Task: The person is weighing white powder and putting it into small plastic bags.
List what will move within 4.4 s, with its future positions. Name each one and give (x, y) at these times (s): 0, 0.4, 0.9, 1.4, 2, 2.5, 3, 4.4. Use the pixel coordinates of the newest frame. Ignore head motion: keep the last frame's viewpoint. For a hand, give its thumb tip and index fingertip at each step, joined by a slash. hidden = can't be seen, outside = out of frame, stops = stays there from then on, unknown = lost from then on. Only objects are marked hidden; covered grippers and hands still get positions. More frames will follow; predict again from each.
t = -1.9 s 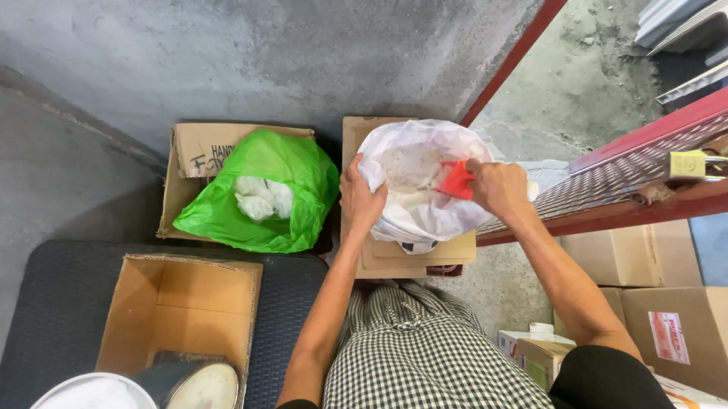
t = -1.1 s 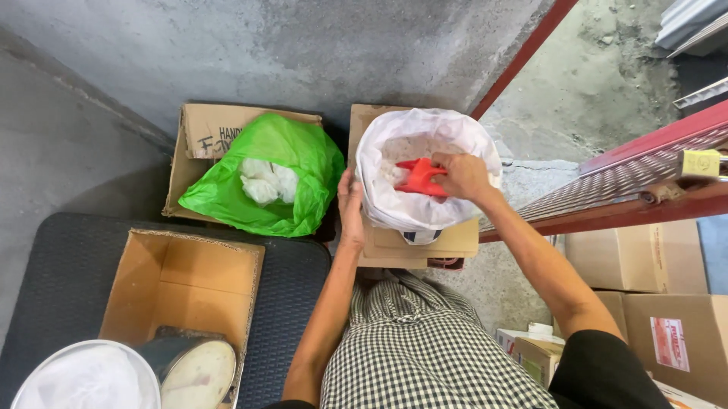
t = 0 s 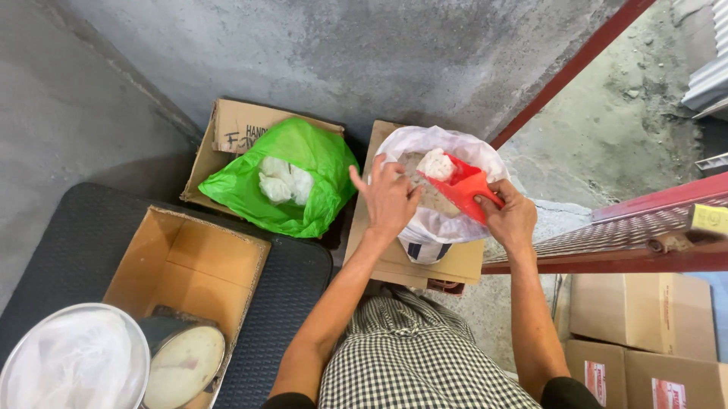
red plastic scoop: (461, 185) (461, 181) (401, 166) (229, 268) (34, 403) outside outside (436, 203)
left hand: (418, 191)/(408, 190) (408, 209)/(399, 186) (349, 235)/(328, 218) (166, 402)/(137, 401) outside outside outside (398, 218)/(359, 197)
right hand: (478, 198)/(489, 189) (480, 195)/(491, 189) (431, 174)/(437, 167) (260, 259)/(257, 247) (47, 390)/(23, 377) outside outside (452, 201)/(450, 194)

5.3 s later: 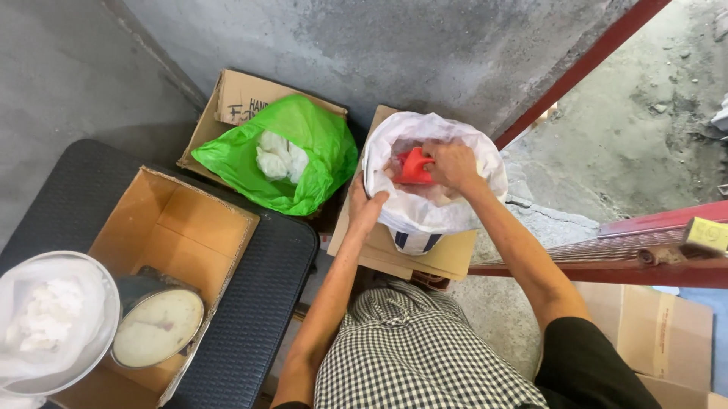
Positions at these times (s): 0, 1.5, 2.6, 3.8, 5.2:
red plastic scoop: (416, 166) (422, 159) (460, 171) (254, 222) outside
translucent plastic bag of white powder: (43, 318) (43, 318) (43, 318) (43, 318) (38, 363)
left hand: (385, 192)/(369, 170) (387, 159)/(387, 154) (412, 162)/(403, 160) (150, 341)/(109, 339) outside
right hand: (426, 165)/(426, 154) (431, 162)/(438, 150) (478, 183)/(489, 175) (287, 211)/(291, 200) outside

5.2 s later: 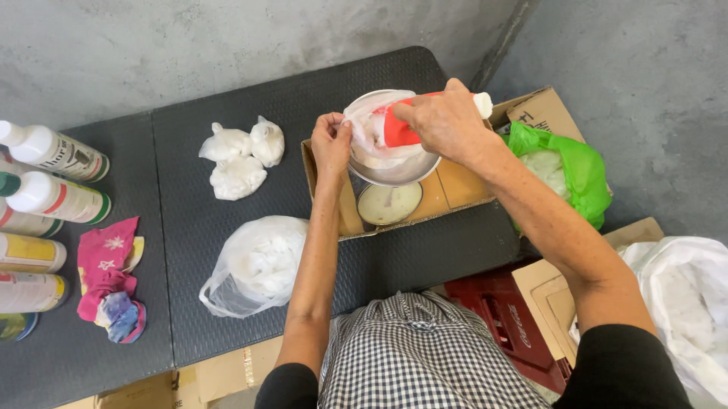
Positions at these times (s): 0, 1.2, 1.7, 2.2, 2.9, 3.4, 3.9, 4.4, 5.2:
red plastic scoop: (403, 126) (504, 127) outside outside (716, 334) outside outside (692, 260) (430, 139)
translucent plastic bag of white powder: (375, 136) (395, 134) (395, 134) (395, 134) (395, 134) (395, 134) (395, 134) (395, 134) (385, 136)
left hand: (347, 122)/(344, 117) (405, 117)/(386, 89) (606, 240)/(618, 213) (683, 365)/(707, 366) (676, 367)/(681, 366) (702, 377)/outside (692, 335)/(713, 305) (569, 265)/(571, 239) (377, 156)/(337, 133)
right hand: (416, 120)/(412, 119) (539, 144)/(556, 135) outside outside outside outside outside outside (451, 140)/(452, 128)

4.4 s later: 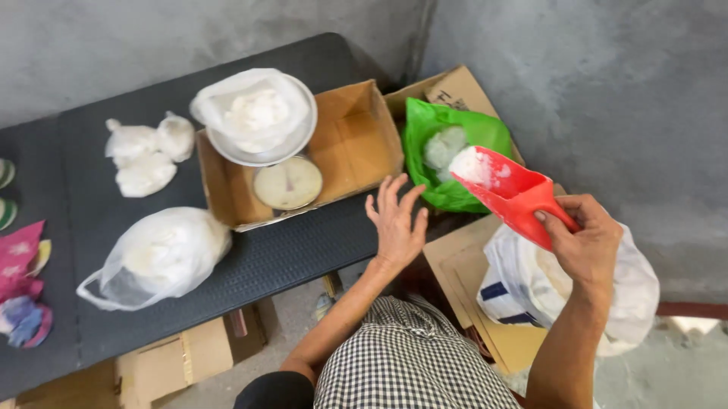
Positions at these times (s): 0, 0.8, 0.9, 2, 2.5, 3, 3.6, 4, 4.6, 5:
red plastic scoop: (514, 193) (266, 98) (261, 93) (345, 109) (563, 235) (596, 302) (566, 277) (547, 265) (559, 239) (549, 238)
left hand: (425, 212)/(422, 188) (238, 125)/(192, 104) (239, 128)/(205, 104) (256, 116)/(216, 91) (448, 208)/(454, 181) (511, 293)/(517, 293) (519, 304)/(527, 296) (516, 250)/(505, 209) (508, 249)/(506, 218) (510, 245)/(508, 216)
right hand: (543, 211)/(554, 203) (286, 97)/(284, 85) (275, 91)/(270, 87) (375, 123)/(385, 110) (585, 256)/(604, 250) (620, 313)/(624, 303) (582, 289)/(589, 284) (560, 277)/(564, 271) (569, 243)/(584, 240) (553, 246)/(566, 241)

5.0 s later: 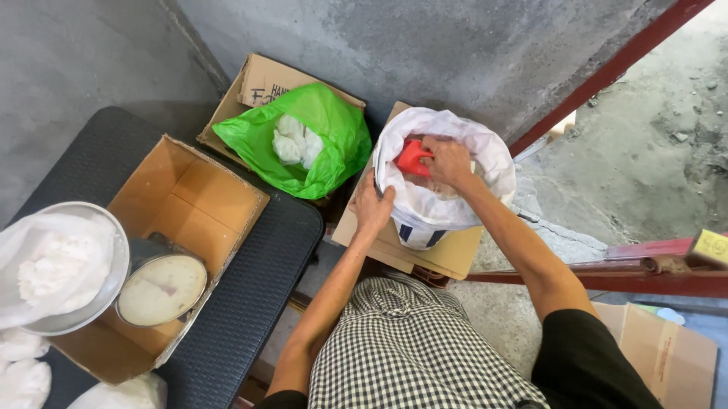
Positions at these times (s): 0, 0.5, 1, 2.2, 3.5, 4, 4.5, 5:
red plastic scoop: (414, 158) (446, 169) (461, 165) (204, 214) (62, 235) (68, 231) (87, 228) (274, 177)
translucent plastic bag of white powder: (55, 266) (55, 266) (55, 266) (55, 266) (31, 289) (18, 291) (9, 292) (24, 313)
left hand: (392, 190)/(372, 168) (395, 189)/(365, 161) (403, 192)/(399, 166) (192, 314)/(157, 309) outside outside outside (108, 267)/(65, 262)
right hand: (422, 162)/(426, 151) (460, 173)/(469, 164) (480, 181)/(493, 174) (192, 250)/(183, 236) outside outside (28, 266)/(15, 261) (260, 214)/(261, 198)

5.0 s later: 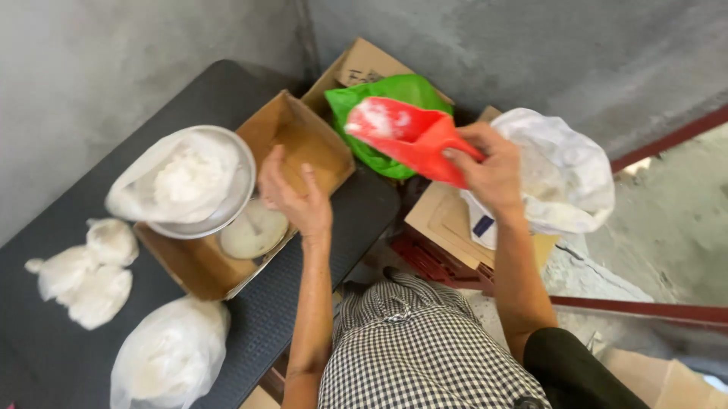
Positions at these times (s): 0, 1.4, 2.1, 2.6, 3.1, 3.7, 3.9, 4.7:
red plastic scoop: (412, 136) (540, 192) (540, 192) (540, 192) hidden hidden hidden hidden
translucent plastic bag of white powder: (182, 176) (182, 176) (182, 176) (182, 176) (182, 176) (196, 198) (201, 185) (148, 168)
left hand: (306, 163)/(278, 147) (567, 146)/(549, 134) (527, 206)/(518, 167) (453, 257)/(430, 228) (408, 272)/(401, 268) (150, 233)/(118, 241) (162, 199)/(132, 205) (9, 167)/outside
right hand: (449, 151)/(457, 137) (583, 154)/(562, 147) (531, 185)/(530, 152) (503, 102)/(483, 85) (336, 73)/(324, 73) (220, 180)/(213, 155) (205, 158)/(206, 148) (96, 58)/(101, 50)

